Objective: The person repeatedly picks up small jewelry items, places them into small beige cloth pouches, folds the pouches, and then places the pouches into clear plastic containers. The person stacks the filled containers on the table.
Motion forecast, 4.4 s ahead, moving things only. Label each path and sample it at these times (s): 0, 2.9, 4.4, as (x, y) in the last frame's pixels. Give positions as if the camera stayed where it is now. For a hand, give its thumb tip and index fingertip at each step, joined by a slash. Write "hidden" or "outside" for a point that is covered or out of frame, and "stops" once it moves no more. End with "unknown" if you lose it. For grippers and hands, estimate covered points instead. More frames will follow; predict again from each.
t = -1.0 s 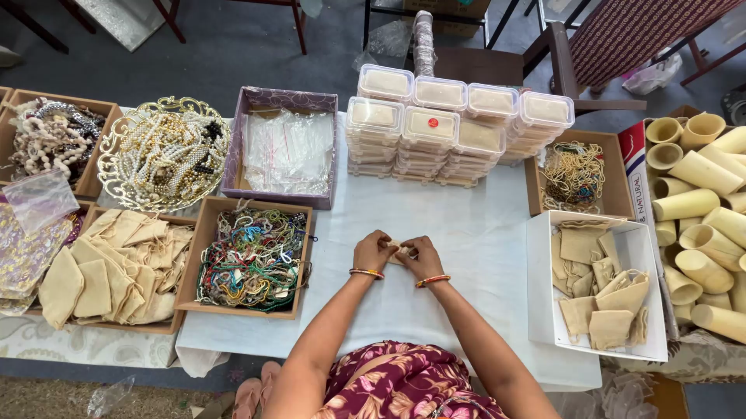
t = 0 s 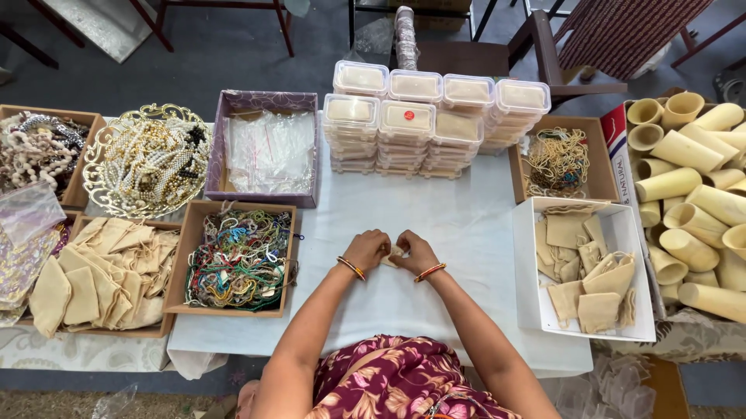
beige cloth pouch: (394, 255) (395, 277) (415, 256)
left hand: (386, 252)/(387, 248) (390, 266)/(392, 266) (408, 261)/(415, 252)

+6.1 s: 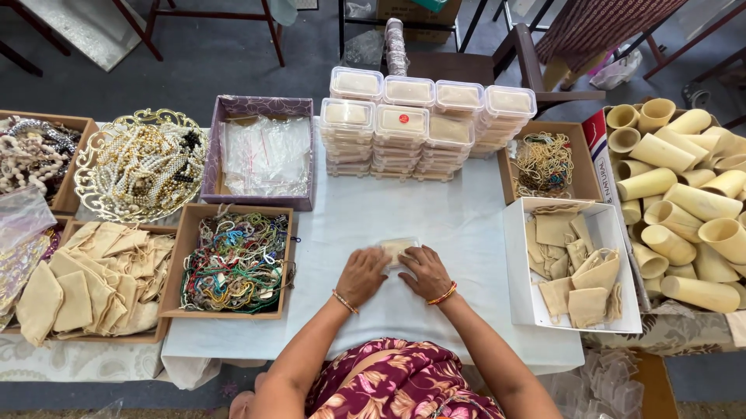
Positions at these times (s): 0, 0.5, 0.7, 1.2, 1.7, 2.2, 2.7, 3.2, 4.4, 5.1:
beige cloth pouch: (395, 251) (400, 258) (409, 258) (414, 253) (458, 128) stops
clear plastic container: (396, 250) (400, 257) (409, 258) (414, 253) (458, 130) stops
tangle of colorful bead necklaces: (234, 263) (234, 263) (234, 263) (234, 263) (234, 263) (234, 263) (234, 263) (233, 271) (222, 297) (235, 274)
left hand: (386, 275)/(389, 257) (393, 264)/(392, 244) (398, 265)/(399, 246) (405, 260)/(409, 240) (368, 223)/(365, 207) (291, 179)/(274, 162) (250, 234)/(225, 227) (254, 269)/(231, 245) (172, 212)/(180, 197) (262, 280)/(259, 259)
right hand: (401, 274)/(400, 255) (415, 266)/(422, 236) (422, 265)/(430, 233) (428, 258)/(428, 242) (472, 150)/(470, 133) (416, 186)/(424, 167) (441, 256)/(446, 242) (403, 266)/(404, 255) (369, 278)/(366, 265) (369, 283)/(366, 270)

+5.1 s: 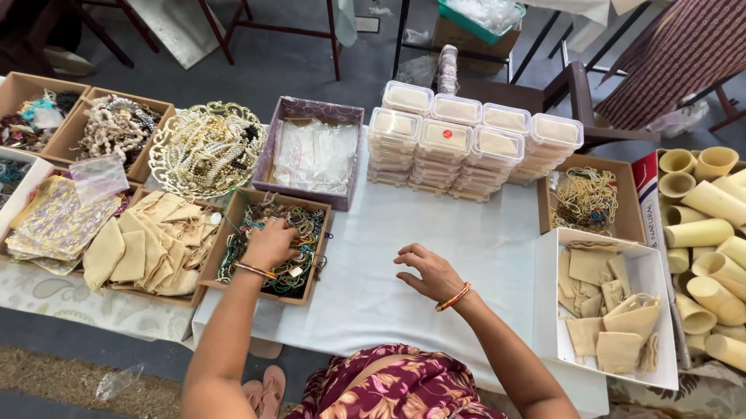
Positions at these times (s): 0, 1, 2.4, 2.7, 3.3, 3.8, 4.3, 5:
amber bead necklace: hidden (409, 253) (435, 263) (428, 247) (430, 258) (426, 260) (442, 262) (445, 268)
left hand: (296, 258)/(296, 239) (413, 243)/(403, 247) (432, 255)/(440, 261) (427, 252)/(430, 239) (430, 260)/(431, 262) (423, 261)/(426, 262) (350, 188)/(353, 179) (343, 155)/(338, 148)
right hand: (399, 276)/(398, 262) (421, 245)/(417, 243) (448, 257)/(451, 256) (426, 271)/(429, 267) (435, 262)/(434, 249) (431, 264)/(434, 246) (439, 264)/(447, 256) (444, 270)/(450, 265)

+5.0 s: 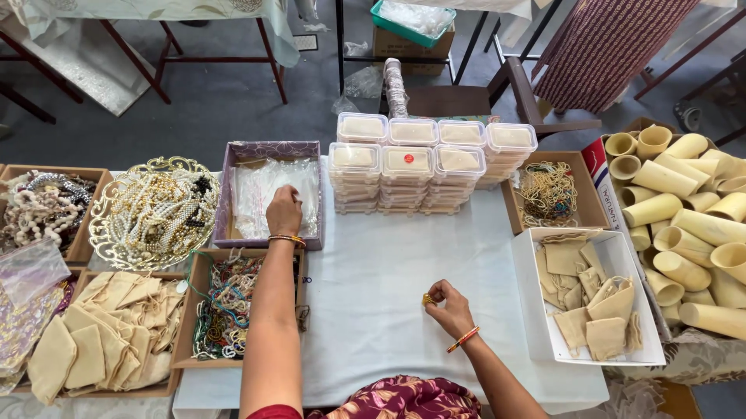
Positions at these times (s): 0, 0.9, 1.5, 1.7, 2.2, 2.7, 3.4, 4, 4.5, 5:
amber bead necklace: (428, 300) (435, 320) (441, 318) hidden hidden hidden (419, 314) hidden hidden (413, 296)
small clear zip bag: hidden (380, 267) (408, 301) (421, 317) (422, 317) (420, 313) (415, 316) (418, 312) (416, 298) (413, 296)
left hand: (302, 200)/(296, 194) (374, 257)/(355, 247) (406, 320)/(403, 317) (416, 312)/(414, 313) (418, 312)/(416, 311) (408, 303)/(415, 303) (417, 318)/(420, 304) (417, 311)/(428, 302) (407, 300)/(412, 291) (404, 301)/(401, 297)
right hand: (427, 303)/(432, 296) (434, 325)/(440, 318) (436, 325)/(443, 314) (431, 330)/(427, 318) (433, 323)/(425, 316) (427, 325)/(425, 320) (422, 318)/(422, 309) (421, 326)/(422, 320) (426, 291)/(427, 289) (418, 301)/(420, 293)

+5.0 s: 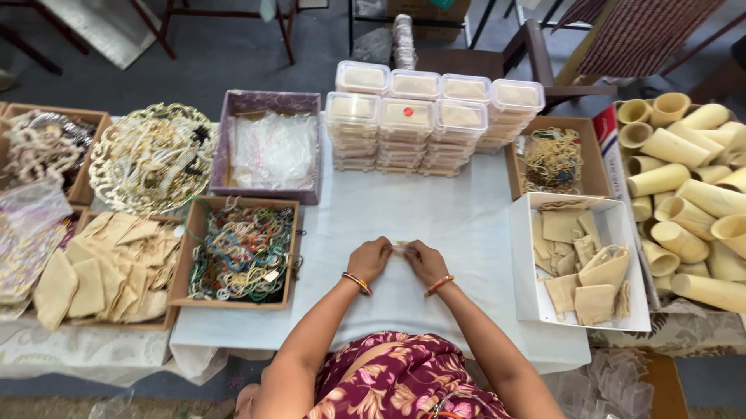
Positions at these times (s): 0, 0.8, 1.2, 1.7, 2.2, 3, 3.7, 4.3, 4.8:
amber bead necklace: (400, 248) (397, 244) (370, 218) (409, 233) (444, 247) (438, 239) (404, 254) hidden hidden
small clear zip bag: (400, 248) (397, 244) (370, 218) (387, 226) (444, 247) (438, 240) (404, 254) hidden hidden
beige cloth pouch: hidden (567, 196) (432, 227) (387, 263) (401, 253) (391, 218) (391, 220) (391, 218) (385, 226)
left hand: (390, 252)/(388, 248) (397, 250)/(393, 237) (375, 221)/(364, 219) (381, 213)/(380, 217) (390, 279)/(398, 267) (393, 239)/(391, 240) (393, 237)/(405, 230) (402, 243)/(412, 232) (397, 252)/(411, 244)
right hand: (405, 254)/(408, 246) (561, 207)/(566, 211) (437, 211)/(434, 209) (382, 246)/(382, 226) (448, 243)/(451, 244) (439, 238)/(441, 231) (408, 258)/(405, 251) (408, 237)/(417, 237) (409, 244)/(421, 238)

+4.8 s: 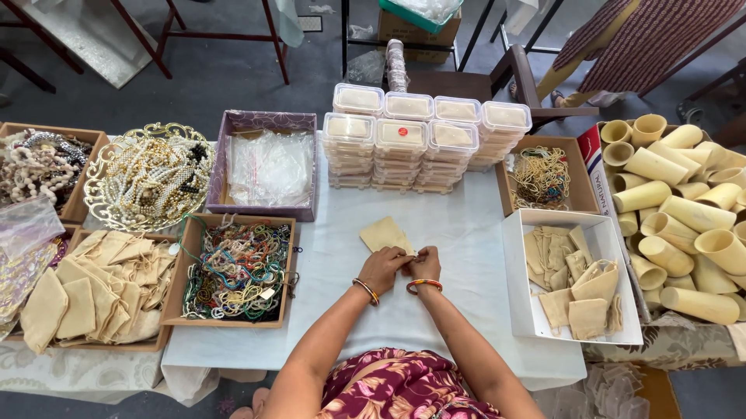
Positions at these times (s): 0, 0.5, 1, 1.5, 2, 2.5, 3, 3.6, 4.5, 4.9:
beige cloth pouch: (386, 239) (390, 247) (389, 248) (389, 252) (390, 253) (391, 254) (384, 247) (392, 258) (394, 254) (395, 264)
left hand: (397, 265)/(411, 257) (386, 269)/(396, 261) (365, 277)/(361, 251) (373, 266)/(373, 267) (349, 274)/(347, 272) (384, 247)/(383, 241) (390, 276)/(394, 256) (384, 282)/(381, 275) (388, 244)/(386, 237) (390, 255)/(383, 244)
right hand: (408, 257)/(420, 251) (399, 268)/(408, 253) (417, 276)/(416, 256) (422, 267)/(422, 267) (441, 270)/(440, 267) (395, 262)/(394, 255) (397, 275)/(390, 267) (399, 284)/(398, 274) (400, 249)/(404, 245) (401, 262)/(408, 252)

